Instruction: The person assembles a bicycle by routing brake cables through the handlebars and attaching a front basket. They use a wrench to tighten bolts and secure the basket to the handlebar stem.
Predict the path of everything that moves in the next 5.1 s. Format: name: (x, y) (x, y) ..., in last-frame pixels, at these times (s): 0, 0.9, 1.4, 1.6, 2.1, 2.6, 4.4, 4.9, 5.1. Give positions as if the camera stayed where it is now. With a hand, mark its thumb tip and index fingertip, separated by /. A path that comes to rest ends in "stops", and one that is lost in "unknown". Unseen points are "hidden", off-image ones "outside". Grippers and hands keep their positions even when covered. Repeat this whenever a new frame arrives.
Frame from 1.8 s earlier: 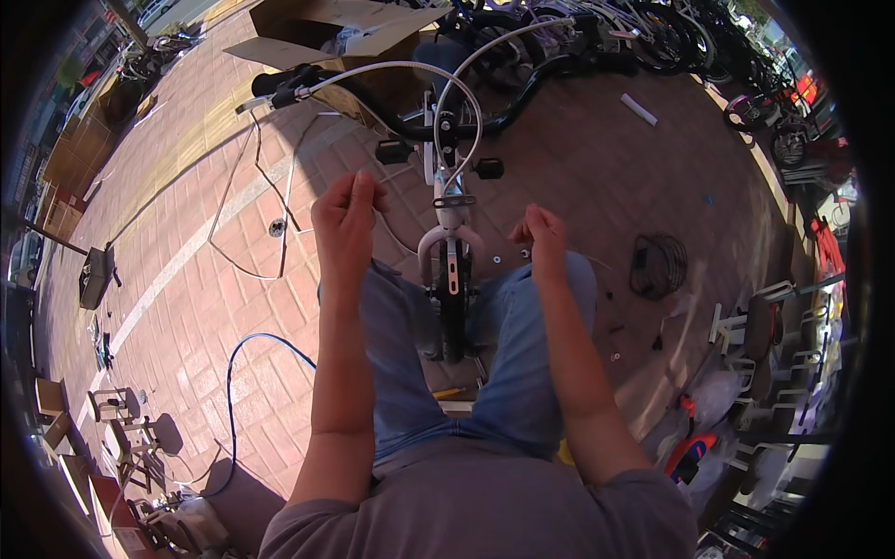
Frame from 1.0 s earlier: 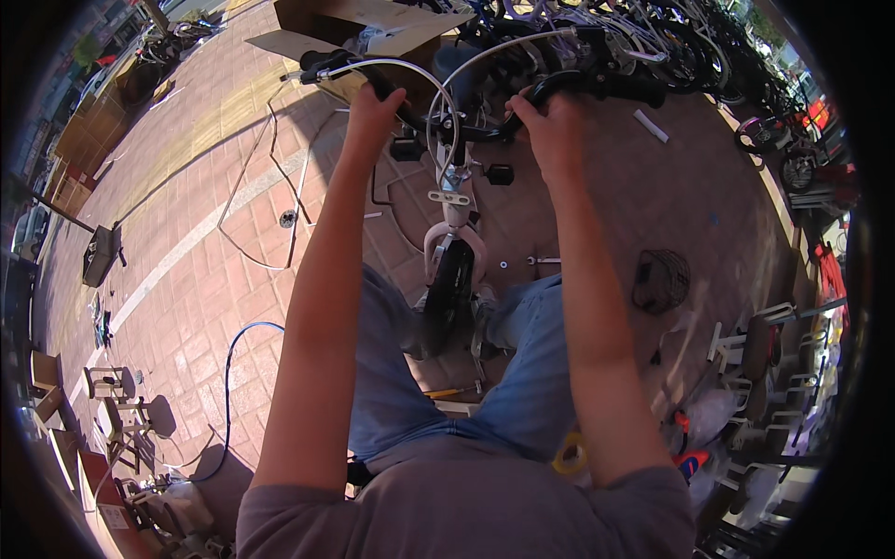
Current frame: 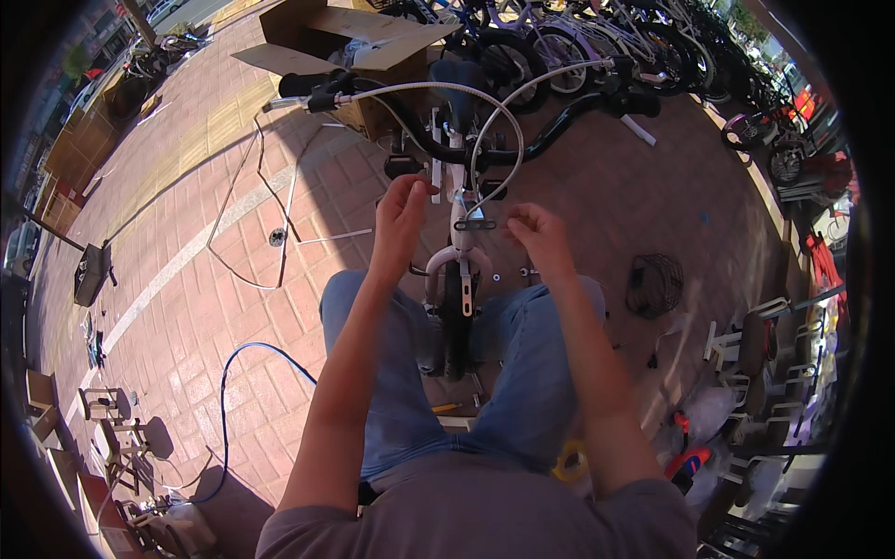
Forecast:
long black hex key: hidden (487, 312) (528, 283) (549, 262) (533, 281) (533, 271) (530, 228) (542, 252) (639, 170)
left hand: (420, 182)/(430, 185) (447, 231)/(480, 253) (417, 195)/(429, 189) (438, 195)/(455, 200) (532, 224)/(553, 276) (524, 202)/(543, 247) (513, 177)/(527, 190) (530, 218)/(556, 254) (454, 168)/(482, 159)
right hand: (508, 223)/(505, 214) (486, 322)/(487, 308) (534, 315)/(518, 312) (548, 305)/(536, 289) (547, 364)/(523, 338) (533, 355)/(527, 326) (526, 262)/(550, 265) (542, 297)/(534, 288) (625, 186)/(616, 174)

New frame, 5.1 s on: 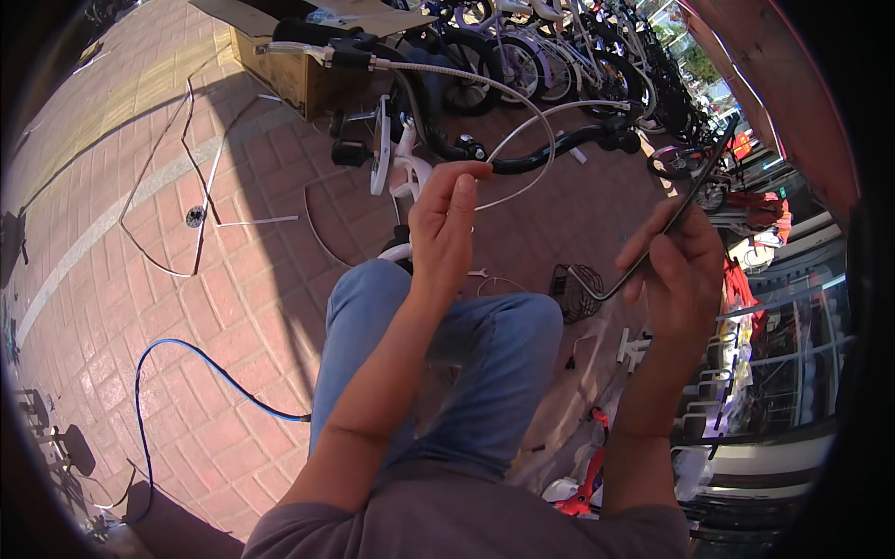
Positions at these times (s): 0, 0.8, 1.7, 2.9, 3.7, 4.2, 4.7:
long black hex key: (667, 224) (508, 96) (450, 80) (514, 94) (591, 178) (551, 162) (549, 160)
left hand: (466, 174)/(486, 168) (487, 183)/(504, 218) (484, 183)/(504, 220) (485, 185)/(503, 216) (485, 182)/(495, 200) (487, 176)/(500, 191) (486, 170)/(502, 183)
right hand: (653, 234)/(645, 221) (494, 103)/(499, 103) (454, 105)/(461, 103) (502, 96)/(505, 96) (602, 169)/(598, 165) (560, 153)/(559, 148) (559, 150)/(559, 146)

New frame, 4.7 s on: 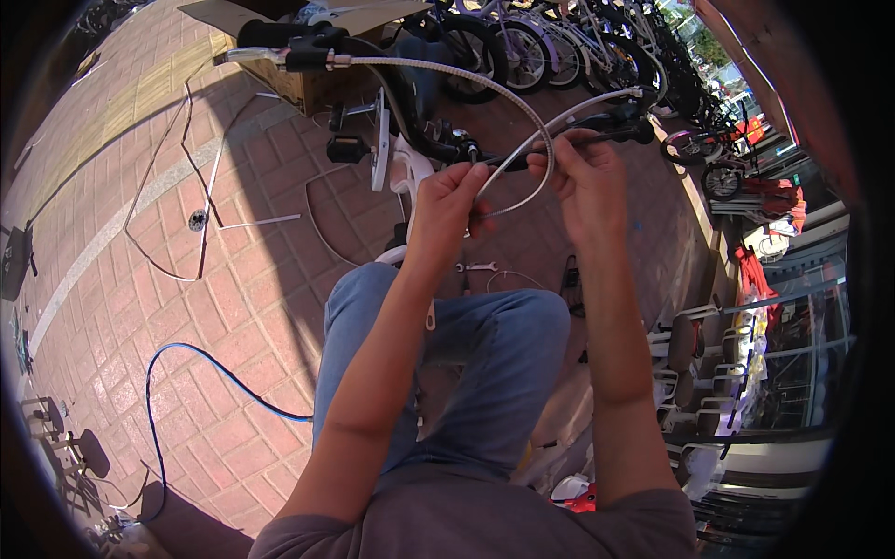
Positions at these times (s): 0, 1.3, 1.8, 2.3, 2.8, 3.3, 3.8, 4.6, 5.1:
long black hex key: (548, 151) (493, 216) (483, 222) (536, 197) (546, 165) (549, 147) (457, 235) (546, 171) (548, 152)
left hand: (479, 165)/(498, 178) (456, 176)/(464, 195) (483, 182)/(495, 189) (481, 176)/(490, 194) (477, 170)/(492, 186) (480, 166)/(494, 187) (467, 170)/(474, 182) (483, 170)/(497, 186) (479, 167)/(495, 187)
right hand: (559, 140)/(559, 136) (501, 243)/(504, 234) (477, 250)/(477, 244) (582, 222)/(576, 201) (612, 172)/(592, 150) (599, 133)/(599, 119) (454, 256)/(453, 252) (598, 184)/(597, 178) (609, 117)/(601, 98)

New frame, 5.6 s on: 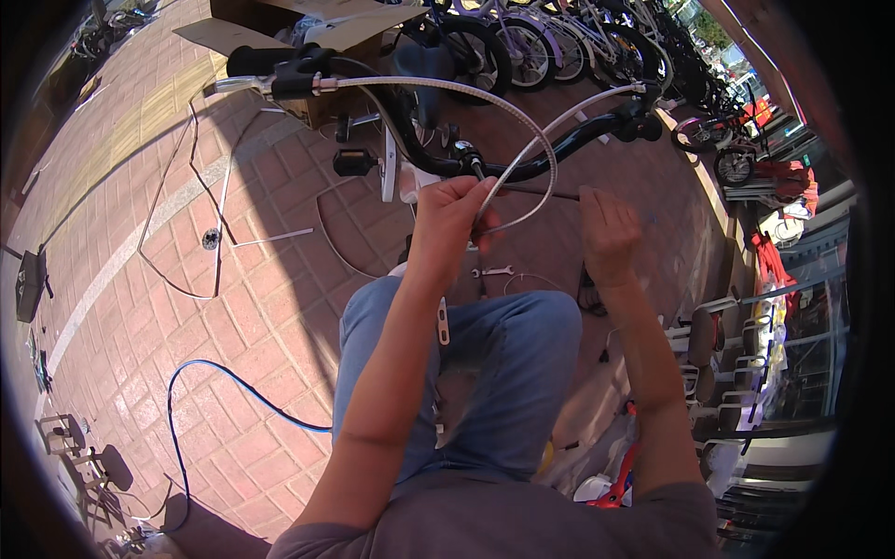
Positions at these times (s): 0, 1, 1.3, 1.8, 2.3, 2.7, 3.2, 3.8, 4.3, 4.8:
long black hex key: (543, 193) (545, 193) (540, 182) (535, 166) (538, 184) (541, 184) (534, 175) (535, 192) (524, 211) (490, 239)
left hand: (490, 178)/(505, 195) (472, 205)/(483, 214) (473, 206)/(486, 215) (472, 205)/(484, 216) (471, 199)/(490, 214) (474, 202)/(489, 214) (473, 206)/(486, 214) (474, 202)/(486, 220) (477, 203)/(487, 216) (454, 193)/(461, 207)
right hand: (580, 203)/(584, 187) (608, 195)/(596, 169) (608, 176)/(595, 151) (591, 139)/(576, 113) (603, 176)/(592, 155) (610, 174)/(600, 153) (587, 166)/(570, 142) (545, 205)/(524, 187) (557, 221)/(549, 197) (505, 263)/(503, 254)

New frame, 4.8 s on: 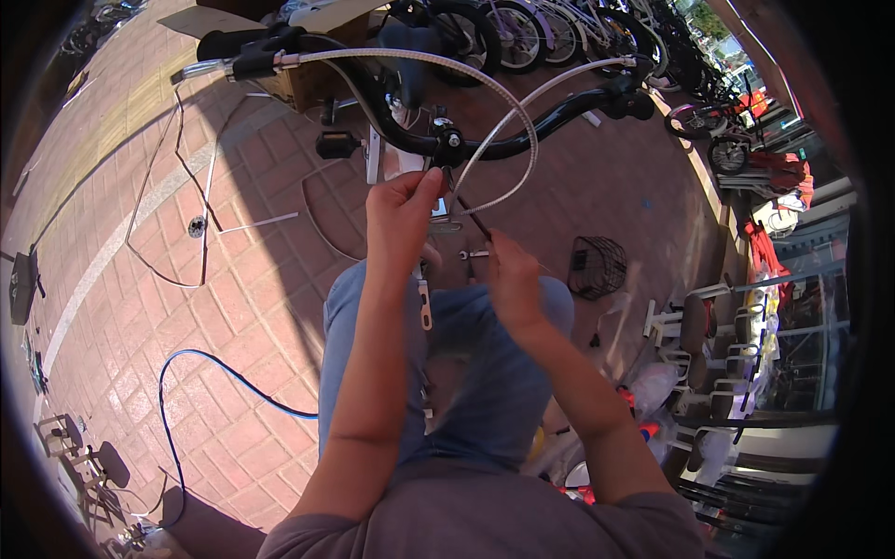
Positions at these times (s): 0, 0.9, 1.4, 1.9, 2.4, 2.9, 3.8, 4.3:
long black hex key: (475, 221) (467, 225) (516, 198) (518, 174) (512, 153) (521, 169) (516, 168) (452, 226)
left hand: (437, 173)/(444, 187) (450, 197)/(463, 201) (456, 188)/(468, 196) (456, 184)/(470, 197) (460, 185)/(472, 196) (465, 178)/(472, 200) (459, 175)/(468, 195) (449, 180)/(458, 192)
right hand: (491, 246)/(490, 236) (472, 246)/(465, 250) (541, 203)/(549, 204) (547, 171)/(561, 169) (546, 148)/(546, 127) (557, 165)/(566, 155) (545, 158)/(565, 155) (453, 241)/(451, 250)

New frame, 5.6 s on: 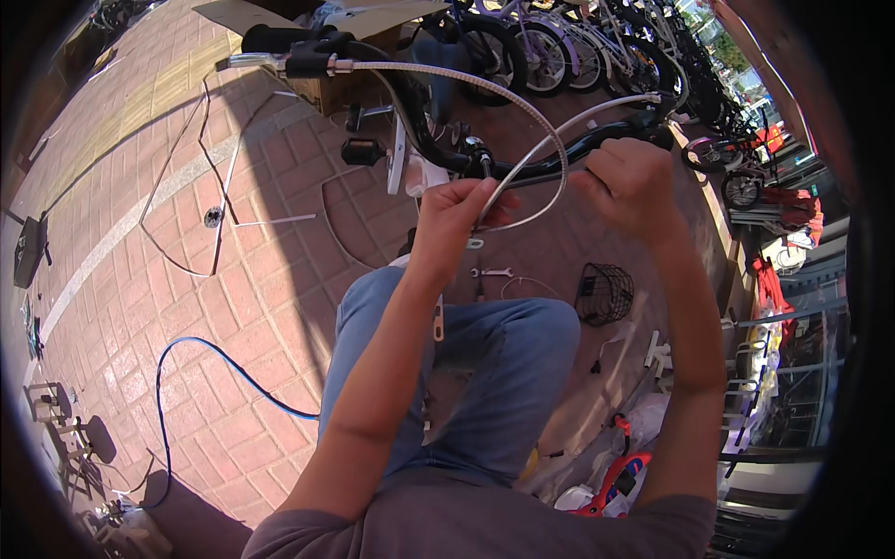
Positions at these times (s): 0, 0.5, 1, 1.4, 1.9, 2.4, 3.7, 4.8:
long black hex key: (548, 177) (536, 159) (534, 164) (526, 160) (529, 171) (534, 183) (536, 200) (526, 181)
left hand: (488, 180)/(507, 192) (482, 173)/(506, 196) (479, 171)/(500, 191) (475, 170)/(491, 193) (480, 179)/(495, 194) (478, 176)/(493, 181) (476, 204)/(484, 222) (477, 201)/(488, 219)
right hand: (571, 178)/(603, 176) (562, 146)/(588, 135) (559, 153)/(584, 141) (550, 150)/(578, 142) (563, 159)/(588, 155) (556, 180)/(582, 193) (556, 196)/(579, 195) (544, 168)/(569, 160)

